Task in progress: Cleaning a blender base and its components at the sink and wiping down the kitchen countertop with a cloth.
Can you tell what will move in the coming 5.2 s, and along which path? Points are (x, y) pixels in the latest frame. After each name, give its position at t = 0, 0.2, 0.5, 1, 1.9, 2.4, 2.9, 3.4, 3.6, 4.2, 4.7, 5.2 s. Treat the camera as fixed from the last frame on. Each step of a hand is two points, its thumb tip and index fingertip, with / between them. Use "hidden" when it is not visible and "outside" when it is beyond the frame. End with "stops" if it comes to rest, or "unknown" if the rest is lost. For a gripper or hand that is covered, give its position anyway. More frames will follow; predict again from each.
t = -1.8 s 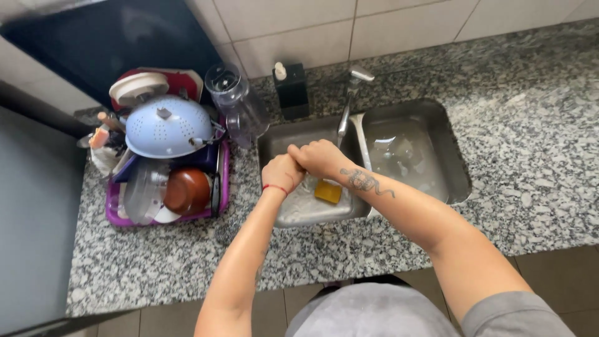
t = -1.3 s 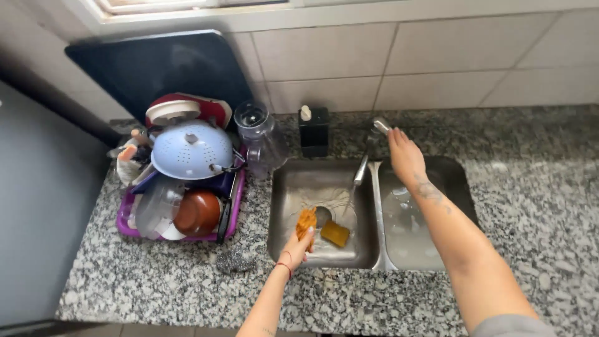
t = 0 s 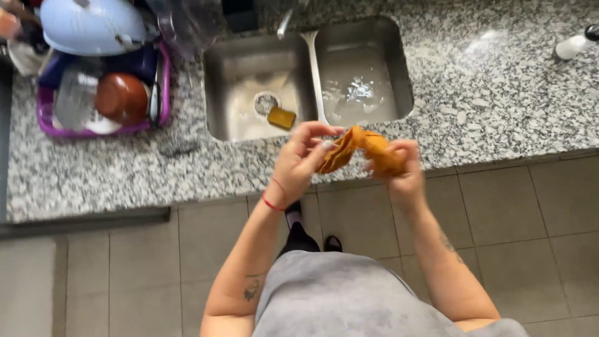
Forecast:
orange cloth: (360, 147) (460, 152) (454, 137) (298, 148) (24, 147) (174, 123) (180, 118) (182, 132) (220, 156) (429, 120) (449, 99) (440, 109)
steel wool scourer: (178, 147) (178, 147) (178, 147) (178, 147) (33, 192) (107, 156) (110, 171) (122, 176) (150, 166) (238, 78) outside outside
left hand: (328, 144)/(333, 138) (299, 199)/(300, 192) (257, 246)/(259, 245) (194, 198)/(194, 189) (11, 199)/(1, 193) (88, 161)/(87, 156) (95, 174)/(93, 169) (102, 184)/(101, 178) (133, 171)/(133, 166) (229, 78)/(228, 70) outside outside
right hand: (369, 169)/(391, 151) (462, 145)/(476, 142) (446, 152)/(451, 130) (292, 171)/(293, 147) (23, 165)/(13, 149) (162, 119)/(161, 101) (157, 68)/(159, 53) (177, 115)/(183, 95) (216, 141)/(220, 121) (425, 120)/(435, 101) (443, 102)/(454, 87) (433, 107)/(446, 95)

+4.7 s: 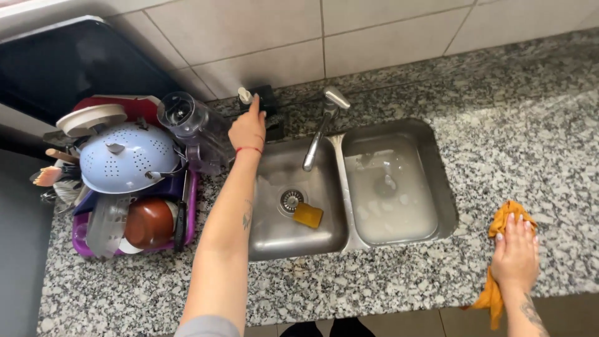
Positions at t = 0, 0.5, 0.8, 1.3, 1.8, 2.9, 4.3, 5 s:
orange cloth: (505, 234) (496, 247) (413, 261) (288, 225) (279, 260) (289, 303) (543, 247) outside
left hand: (263, 115)/(258, 99) (267, 128)/(264, 117) (265, 223)/(263, 226) (291, 247)/(290, 251) (272, 239)/(284, 241) (213, 261)/(209, 258) (526, 276)/(528, 275) outside
right hand: (499, 238)/(511, 219) (486, 244)/(501, 228) (417, 265)/(410, 248) (311, 237)/(313, 218) (289, 253)/(290, 251) (380, 335)/outside (524, 266)/(516, 242) outside

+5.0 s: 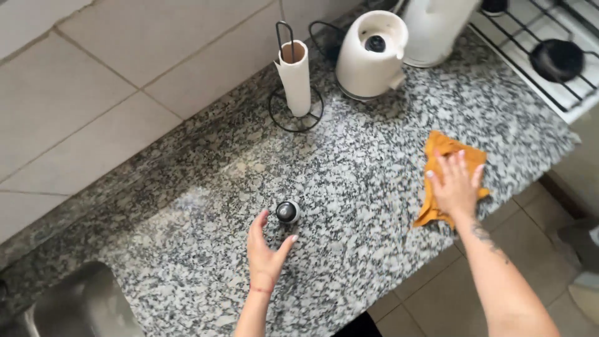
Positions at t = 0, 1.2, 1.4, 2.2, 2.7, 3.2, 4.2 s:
orange cloth: (449, 176) (348, 219) (432, 241) (367, 252) (255, 129) outside outside
white bottle with black nozzle: (287, 213) outside outside outside outside outside outside
left hand: (293, 238)/(267, 213) outside outside outside outside outside outside
right hand: (428, 171)/(437, 152) (327, 252)/(333, 208) (422, 233)/(436, 220) (348, 247)/(354, 224) (229, 123)/(245, 108) outside outside

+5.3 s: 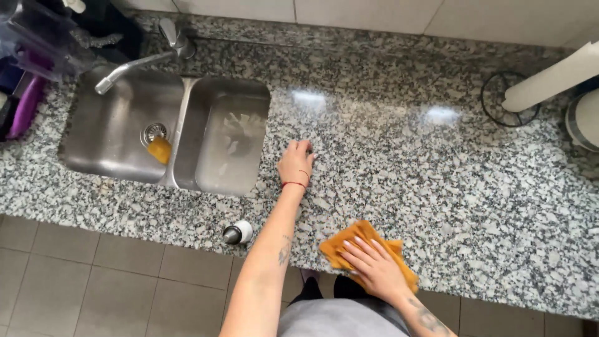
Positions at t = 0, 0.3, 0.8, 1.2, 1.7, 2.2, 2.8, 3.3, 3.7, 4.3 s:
orange cloth: (367, 255) (359, 205) (298, 100) (408, 157) (249, 54) (229, 62) (288, 165) (320, 68) (325, 231) (357, 226)
small white scrap: (308, 153) (271, 202) (209, 285) (170, 228) (175, 229) (173, 229) (175, 228) (170, 230) (171, 224) (167, 234)
left hand: (314, 154)/(310, 150) (329, 208)/(331, 209) (204, 288)/(201, 288) (171, 232)/(171, 235) (175, 232)/(176, 234) (172, 232)/(173, 231) (173, 229)/(171, 233) (169, 234)/(170, 235) (172, 230)/(171, 230) (166, 230)/(168, 237)
right hand: (348, 270)/(339, 250) (343, 214)/(333, 196) (290, 106)/(283, 90) (395, 164)/(389, 144) (233, 60)/(224, 48) (220, 70)/(206, 66) (272, 189)/(260, 169) (320, 79)/(326, 76) (325, 243)/(302, 243) (343, 238)/(336, 208)

